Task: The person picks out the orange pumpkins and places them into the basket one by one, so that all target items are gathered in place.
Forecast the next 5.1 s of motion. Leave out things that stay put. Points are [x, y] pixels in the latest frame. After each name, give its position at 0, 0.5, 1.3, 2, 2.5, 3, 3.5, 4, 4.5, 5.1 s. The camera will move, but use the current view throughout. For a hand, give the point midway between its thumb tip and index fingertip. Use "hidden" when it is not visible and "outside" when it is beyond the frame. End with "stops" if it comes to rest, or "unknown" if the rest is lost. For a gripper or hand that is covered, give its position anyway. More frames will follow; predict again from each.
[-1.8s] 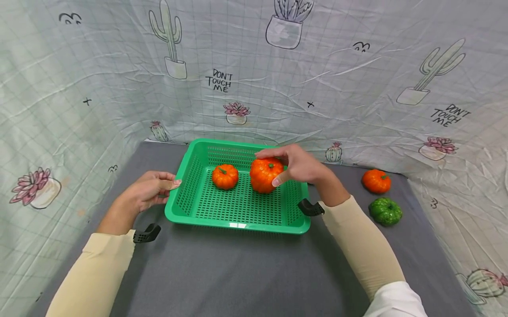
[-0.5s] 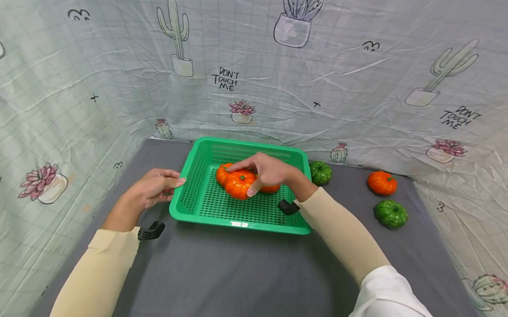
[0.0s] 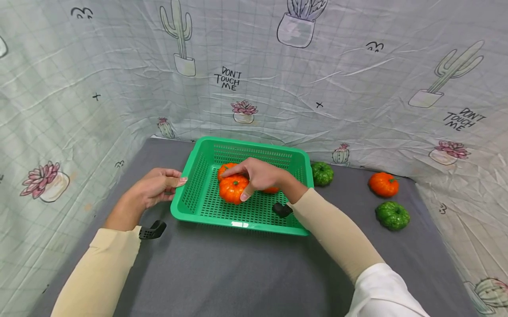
small orange pumpkin: [234, 189] [229, 193] [225, 197] [226, 197] [226, 199] stops
right hand: [228, 189] [224, 193] [220, 198] [221, 198] [220, 200] [218, 201] [218, 202] [230, 178] [276, 151] [334, 152]

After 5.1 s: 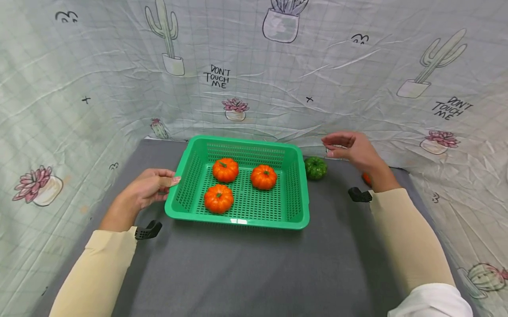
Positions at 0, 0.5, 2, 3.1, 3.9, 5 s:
orange pumpkin with long stem: [367, 179] [367, 179] [375, 176] [368, 159] [352, 150] [325, 153]
right hand: [325, 147] [362, 149] [378, 170] [368, 151] [352, 141] [323, 147]

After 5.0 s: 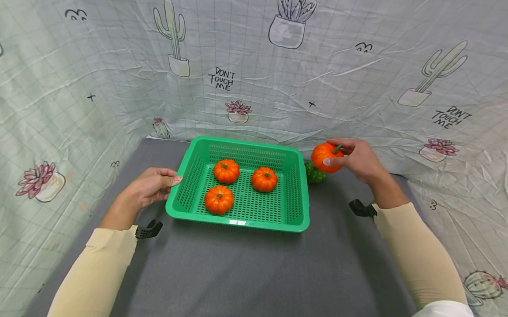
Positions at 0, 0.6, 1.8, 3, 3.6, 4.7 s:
orange pumpkin with long stem: [328, 158] [316, 162] [298, 169] [285, 178] [279, 183] [274, 188]
right hand: [324, 151] [313, 156] [294, 165] [279, 175] [273, 179] [268, 185]

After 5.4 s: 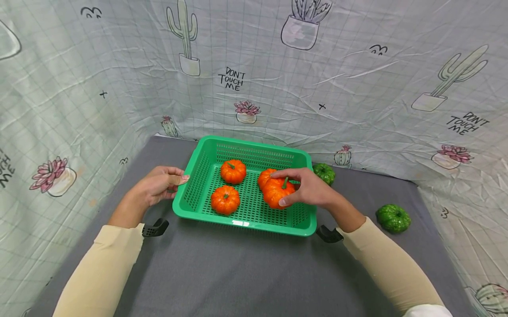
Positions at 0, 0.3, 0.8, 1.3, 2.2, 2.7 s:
orange pumpkin with long stem: [279, 194] [278, 195] [276, 196] [275, 197] [272, 205] [272, 208]
right hand: [273, 191] [272, 192] [270, 194] [268, 196] [266, 207] [265, 209]

